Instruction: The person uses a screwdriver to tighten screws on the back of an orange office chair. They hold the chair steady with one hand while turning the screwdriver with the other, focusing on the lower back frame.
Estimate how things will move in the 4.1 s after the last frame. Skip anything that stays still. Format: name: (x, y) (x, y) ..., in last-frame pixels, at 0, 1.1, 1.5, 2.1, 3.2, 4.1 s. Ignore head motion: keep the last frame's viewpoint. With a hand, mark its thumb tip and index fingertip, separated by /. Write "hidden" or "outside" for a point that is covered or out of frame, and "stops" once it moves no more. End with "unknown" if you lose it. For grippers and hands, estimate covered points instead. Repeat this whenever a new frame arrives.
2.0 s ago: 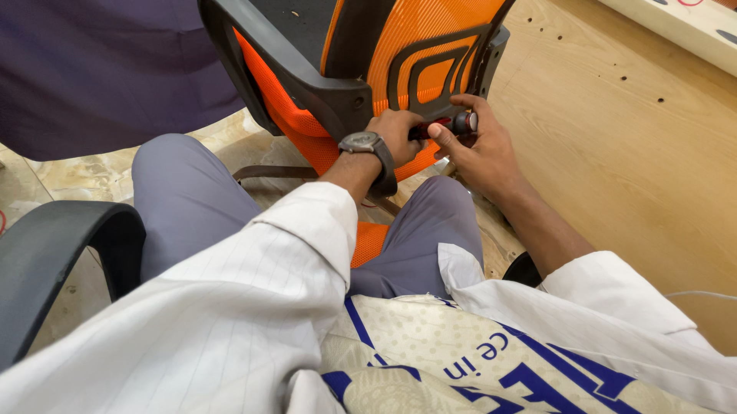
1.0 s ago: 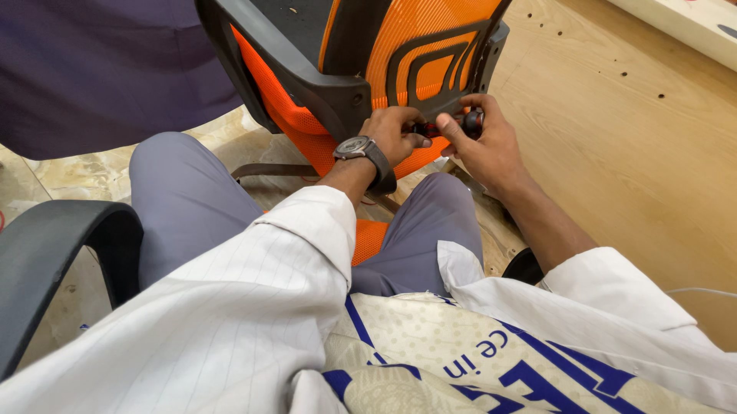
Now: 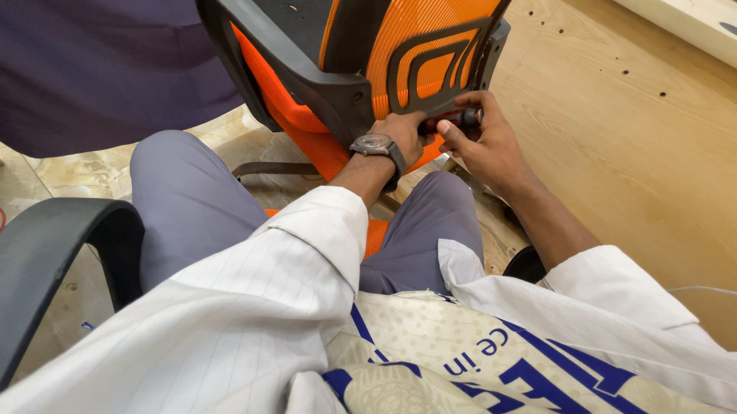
red and black screwdriver: (444, 121) (445, 123) (446, 128) (443, 129) (442, 112) (437, 77)
left hand: (433, 138)/(426, 122) (430, 143)/(428, 124) (432, 168)/(416, 132) (431, 148)/(417, 132) (430, 135)/(426, 118) (435, 104)/(416, 95)
right hand: (442, 125)/(456, 102) (449, 132)/(456, 98) (425, 138)/(456, 102) (424, 145)/(447, 100) (449, 124)/(468, 87) (396, 162)/(415, 112)

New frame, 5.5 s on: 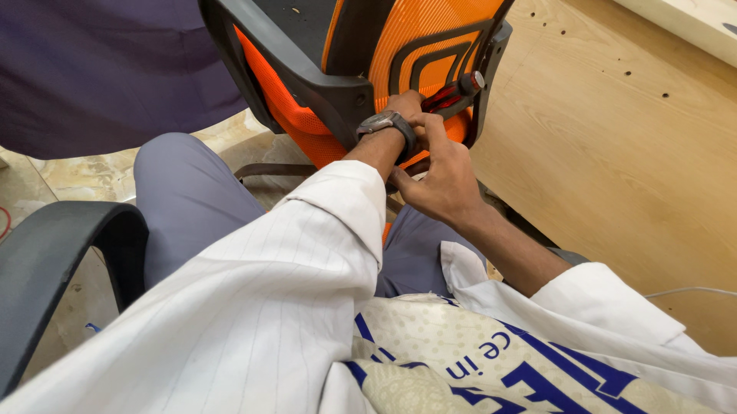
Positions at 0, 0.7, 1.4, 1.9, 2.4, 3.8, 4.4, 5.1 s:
red and black screwdriver: (446, 97) (448, 106) (449, 106) (448, 107) (450, 108) (457, 113) (445, 115) (444, 118)
left hand: (437, 122)/(422, 103) (432, 128)/(424, 106) (439, 127)/(428, 107) (435, 123)/(430, 110) (442, 130)/(427, 109) (446, 137)/(435, 119) (436, 133)/(427, 113) (432, 134)/(424, 119)
right hand: (391, 170)/(410, 120) (389, 178)/(410, 126) (390, 170)/(412, 125) (391, 169)/(411, 121) (393, 176)/(406, 118) (434, 104)/(449, 93) (458, 98)/(463, 98) (450, 121)/(460, 92)

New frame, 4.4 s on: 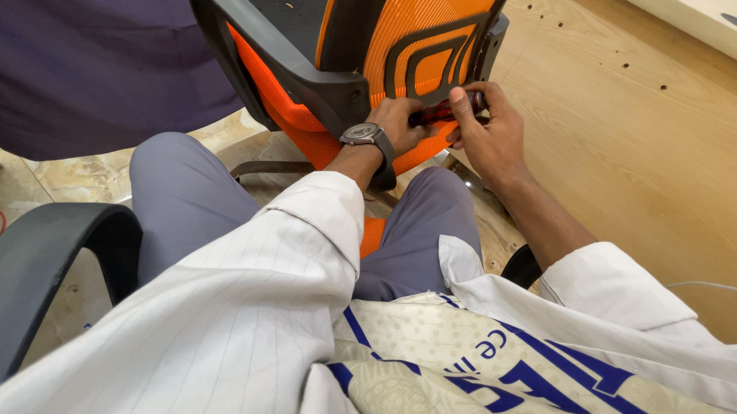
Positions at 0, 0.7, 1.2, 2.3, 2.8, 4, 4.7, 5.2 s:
red and black screwdriver: (441, 112) (440, 114) (442, 117) (444, 129) (441, 127) (435, 127) (443, 124) (439, 123)
left hand: (433, 130)/(423, 109) (428, 131)/(421, 116) (436, 140)/(418, 122) (429, 146)/(418, 132) (429, 145)/(422, 128) (425, 139)/(419, 126) (423, 137)/(425, 123) (426, 141)/(423, 117)
right hand: (453, 94)/(459, 95) (446, 118)/(456, 88) (450, 129)/(457, 90) (451, 141)/(461, 98) (442, 135)/(458, 105) (439, 123)/(456, 103) (446, 129)/(453, 87) (443, 108)/(451, 108)

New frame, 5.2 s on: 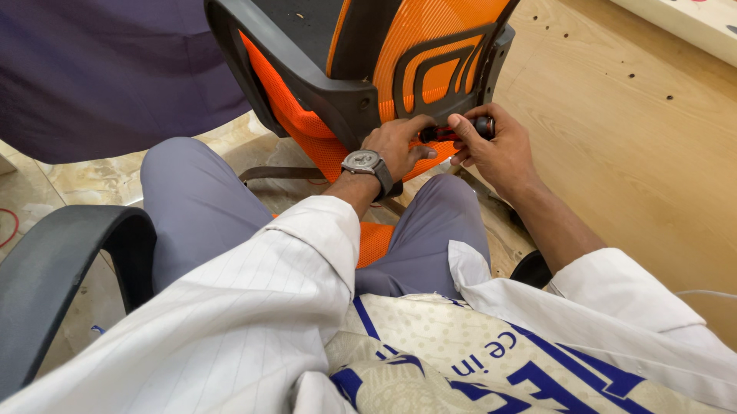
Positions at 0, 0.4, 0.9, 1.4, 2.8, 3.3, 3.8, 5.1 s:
right hand: (451, 117)/(459, 116) (457, 124)/(462, 101) (454, 135)/(458, 106) (453, 128)/(461, 96) (464, 131)/(467, 95) (453, 137)/(465, 95) (442, 146)/(464, 87) (460, 128)/(461, 102)

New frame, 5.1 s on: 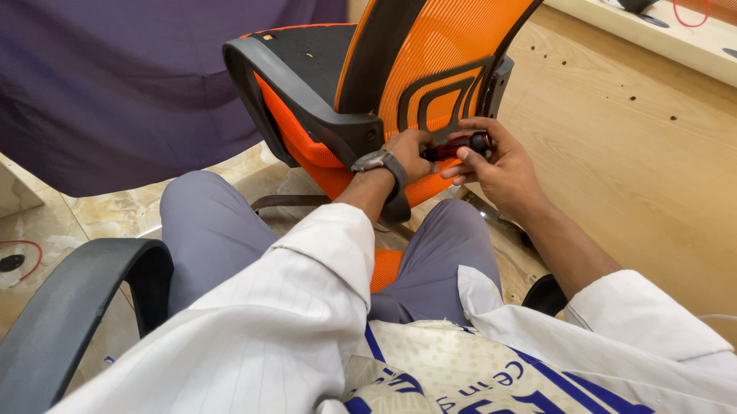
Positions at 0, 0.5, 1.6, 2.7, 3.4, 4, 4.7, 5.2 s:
left hand: (438, 169)/(434, 144) (436, 162)/(431, 143) (437, 163)/(421, 135) (446, 164)/(433, 148) (433, 163)/(425, 140) (439, 170)/(429, 147) stops
right hand: (461, 148)/(461, 123) (466, 143)/(475, 120) (470, 137)/(478, 121) (470, 137)/(472, 129) (477, 146)/(480, 116) (478, 145)/(474, 123) (475, 144)/(469, 127) (476, 148)/(470, 129)

